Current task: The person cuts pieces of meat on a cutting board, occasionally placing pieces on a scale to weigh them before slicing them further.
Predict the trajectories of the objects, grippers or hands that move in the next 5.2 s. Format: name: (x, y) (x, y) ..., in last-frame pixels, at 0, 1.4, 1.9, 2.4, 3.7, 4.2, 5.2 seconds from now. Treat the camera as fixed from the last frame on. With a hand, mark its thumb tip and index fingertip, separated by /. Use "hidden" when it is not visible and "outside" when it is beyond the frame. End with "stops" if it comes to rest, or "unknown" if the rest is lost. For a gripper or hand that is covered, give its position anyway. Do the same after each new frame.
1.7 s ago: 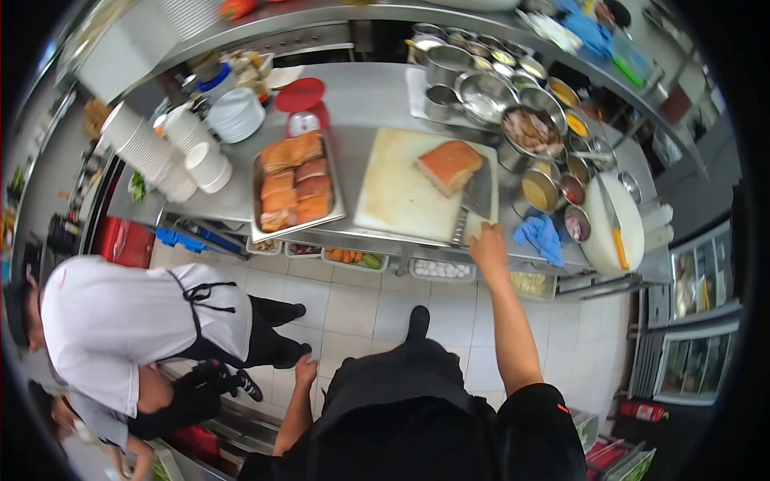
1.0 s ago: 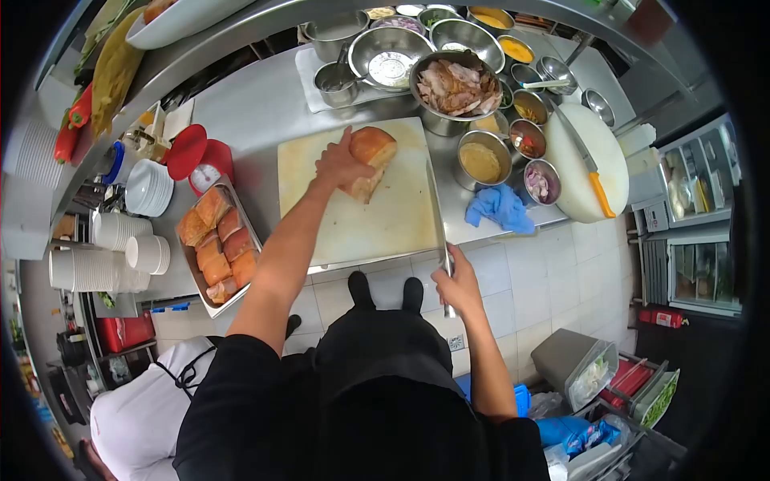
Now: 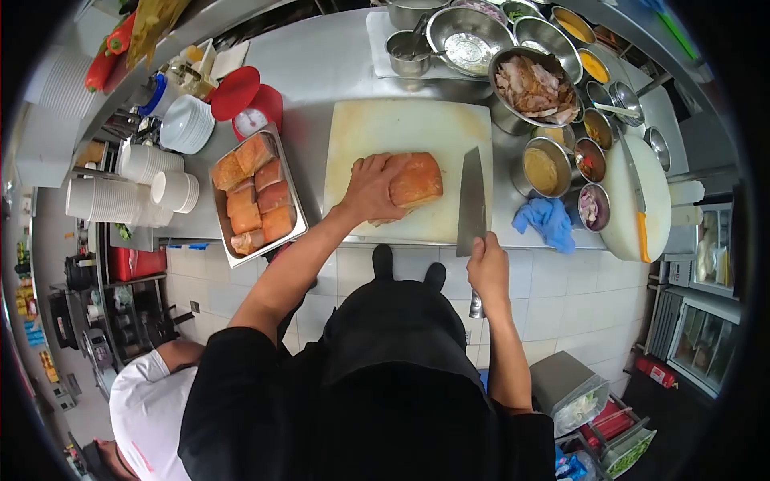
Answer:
large steel chef's knife: (472, 210) (395, 178) (388, 152) (402, 183) (423, 191) (393, 221) (381, 205)
block of pork belly: (409, 183) (398, 183) (396, 175) (399, 181) (394, 205) stops
left hand: (397, 205)/(403, 150) (387, 173)/(386, 164) (383, 174)/(382, 164) (386, 171)/(385, 159) (368, 191)/(358, 198) (374, 207)/(375, 186) (382, 209)/(382, 192)
right hand: (476, 238)/(478, 241) (417, 205)/(424, 197) (402, 186)/(414, 184) (415, 213)/(420, 202) (442, 227)/(450, 224) (409, 264)/(418, 256) (390, 241)/(399, 233)

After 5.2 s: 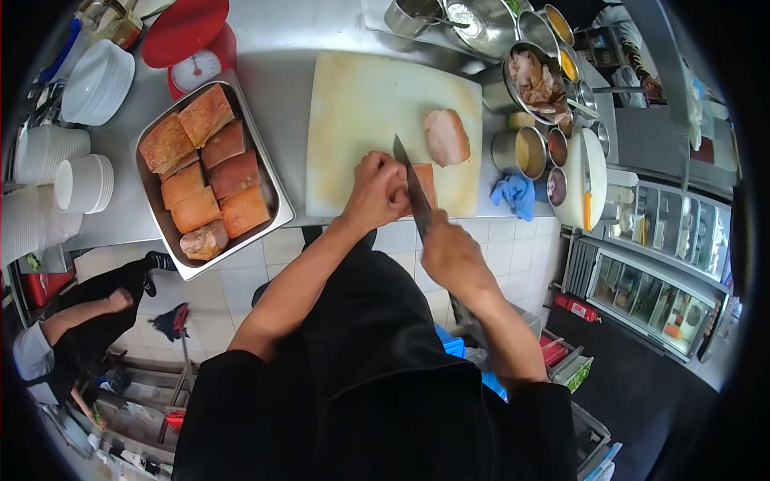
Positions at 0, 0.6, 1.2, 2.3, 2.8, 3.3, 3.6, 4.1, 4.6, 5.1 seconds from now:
large steel chef's knife: (415, 192) (403, 178) (432, 174) (431, 183) (417, 189) (389, 163) (379, 152) (396, 175) (396, 177) (391, 171)
block of pork belly: (409, 186) (395, 184) (354, 190) (380, 176) (377, 173) (375, 172) (377, 168) (373, 177) (245, 97) (186, 26)
left hand: (396, 191)/(402, 172) (400, 186)/(398, 161) (349, 185)/(348, 172) (370, 185)/(356, 152) (379, 177)/(383, 152) (377, 175)/(379, 155) (378, 177)/(380, 153) (379, 192)/(371, 143) (212, 84)/(248, 57) (202, 11)/outside
right hand: (434, 235)/(439, 225) (416, 224)/(423, 214) (451, 215)/(452, 202) (446, 216)/(451, 211) (441, 237)/(445, 231) (417, 215)/(420, 201) (400, 205)/(404, 193) (417, 202)/(420, 193) (412, 202)/(418, 198) (406, 206)/(417, 200)

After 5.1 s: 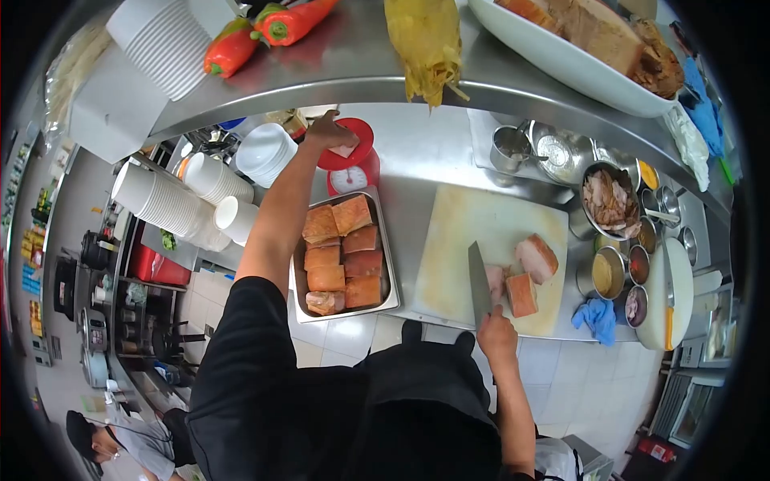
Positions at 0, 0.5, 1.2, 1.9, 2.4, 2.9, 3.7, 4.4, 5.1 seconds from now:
large steel chef's knife: (479, 285) (478, 281) (478, 283) (481, 284) (566, 295) (557, 317) (484, 304) (468, 285) (489, 285)
block of pork belly: (343, 144) (347, 146) (318, 177) (329, 249) stops
block of pork belly: (521, 295) (521, 295) (521, 295) (521, 295) (521, 295) (521, 295) (453, 289) (455, 291) (435, 264)
thin pink pork slice: (496, 283) (496, 283) (496, 283) (496, 283) (494, 275) (484, 253) stops
left hand: (354, 137)/(335, 112) (356, 134)/(330, 112) (316, 175)/(320, 162) (319, 246)/(320, 257) (501, 289)/(487, 258) (525, 269)/(504, 251) (443, 291)/(444, 266) (454, 295)/(459, 276) (440, 278)/(442, 244)
right hand: (486, 315)/(497, 311) (484, 313)/(493, 310) (485, 312)/(495, 308) (491, 310)/(497, 306) (562, 328)/(566, 328) (554, 341)/(556, 342) (493, 344)/(500, 337) (485, 324)/(488, 314) (493, 323)/(499, 319)

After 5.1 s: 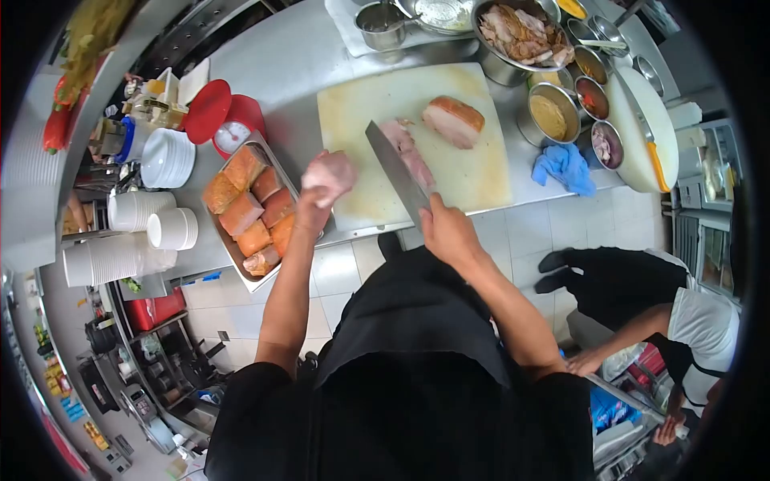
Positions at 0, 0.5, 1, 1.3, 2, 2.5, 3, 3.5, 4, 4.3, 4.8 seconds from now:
large steel chef's knife: (399, 172) (383, 187) (383, 187) (384, 188) (390, 185) (368, 196) (377, 186) (374, 194) stops
block of pork belly: (330, 176) (204, 111) (212, 110) (209, 112) (349, 188) (357, 195) (349, 194) (272, 199) (210, 116) stops
left hand: (336, 188)/(329, 152) (208, 110)/(187, 96) (215, 115)/(196, 88) (214, 111)/(186, 86) (349, 204)/(327, 148) (363, 210)/(343, 171) (356, 213)/(336, 173) (242, 214)/(276, 171) (210, 109)/(188, 105) (213, 104)/(193, 99) (183, 84)/(170, 101)
right hand: (423, 212)/(431, 205) (410, 227)/(418, 218) (403, 226)/(413, 218) (404, 224)/(415, 216) (416, 223)/(422, 213) (401, 243)/(403, 236) (410, 216)/(410, 205) (407, 232)/(412, 219) (403, 230)/(412, 222) stops

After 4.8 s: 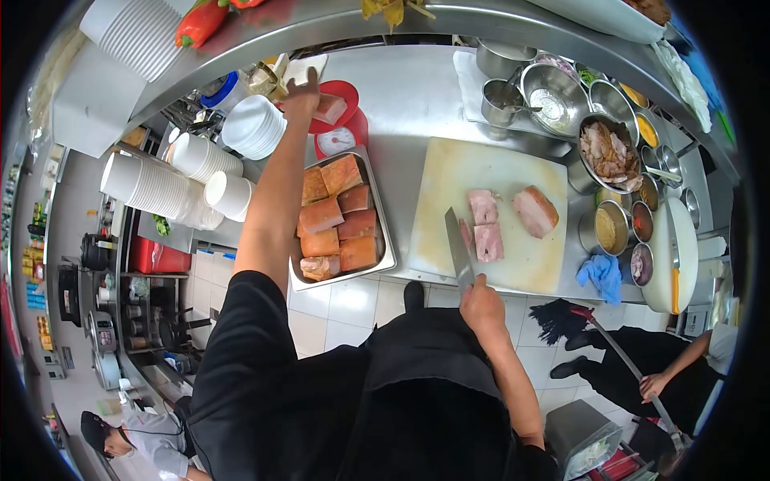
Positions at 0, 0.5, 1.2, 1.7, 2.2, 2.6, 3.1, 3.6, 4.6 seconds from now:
large steel chef's knife: (460, 249) (460, 248) (465, 250) (467, 257) (484, 251) (481, 250) (459, 230) (462, 225) (449, 225)
block of pork belly: (330, 108) (329, 112) (428, 235) (435, 259) (447, 247) (446, 245) (446, 243) (440, 235) (328, 111)
left hand: (318, 68)/(291, 76) (321, 89)/(309, 97) (427, 235)/(421, 210) (445, 265)/(424, 232) (451, 268)/(454, 246) (444, 248)/(447, 226) (450, 246)/(451, 225) (446, 250)/(437, 214) (332, 105)/(319, 82)
right hand: (470, 286)/(480, 279) (470, 286)/(479, 282) (479, 291)/(487, 287) (484, 287)/(490, 281) (500, 283)/(504, 275) (503, 289)/(502, 281) (478, 267)/(476, 264) (481, 257)/(479, 244) (465, 271)/(469, 260)

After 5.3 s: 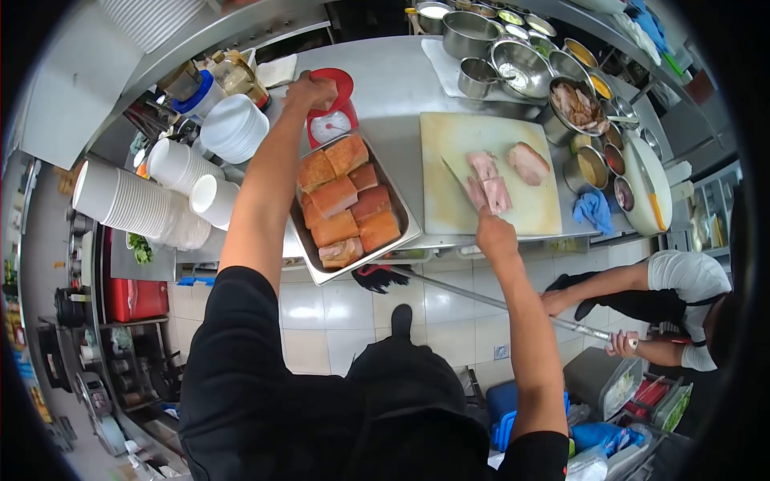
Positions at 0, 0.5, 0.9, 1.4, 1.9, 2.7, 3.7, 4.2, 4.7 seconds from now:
large steel chef's knife: (462, 186) (462, 186) (465, 184) (463, 193) (546, 246) (583, 297) (547, 241) (565, 209) (558, 195)
block of pork belly: (322, 94) (382, 171) (356, 177) stops
rounded end chunk of pork: (528, 164) (528, 164) (528, 164) (528, 164) (528, 164) (528, 164) (528, 164) (532, 162) (523, 147)
thin pink pork slice: (482, 165) (482, 165) (482, 165) (482, 165) (482, 165) (482, 165) (487, 130) (489, 121) (489, 121)
thin pink pork slice: (496, 195) (496, 195) (496, 195) (496, 195) (496, 195) (496, 195) (489, 137) (493, 126) (493, 126)
small pork trimming: (475, 192) (475, 192) (475, 192) (475, 192) (475, 192) (475, 192) (477, 128) (472, 137) (472, 137)
left hand: (334, 85)/(303, 72) (389, 176)/(378, 152) (363, 177)/(340, 153) (342, 206)/(312, 178) (475, 254)/(462, 227) (473, 263)/(461, 240) (494, 150)/(497, 125) (549, 175)/(540, 148) (524, 127)/(533, 136)
right hand: (486, 221)/(486, 213) (487, 219)/(487, 211) (486, 216)/(486, 210) (485, 227)/(485, 222) (553, 264)/(549, 266) (583, 317)/(578, 323) (553, 263)/(548, 273) (568, 229)/(565, 239) (567, 211)/(567, 218)

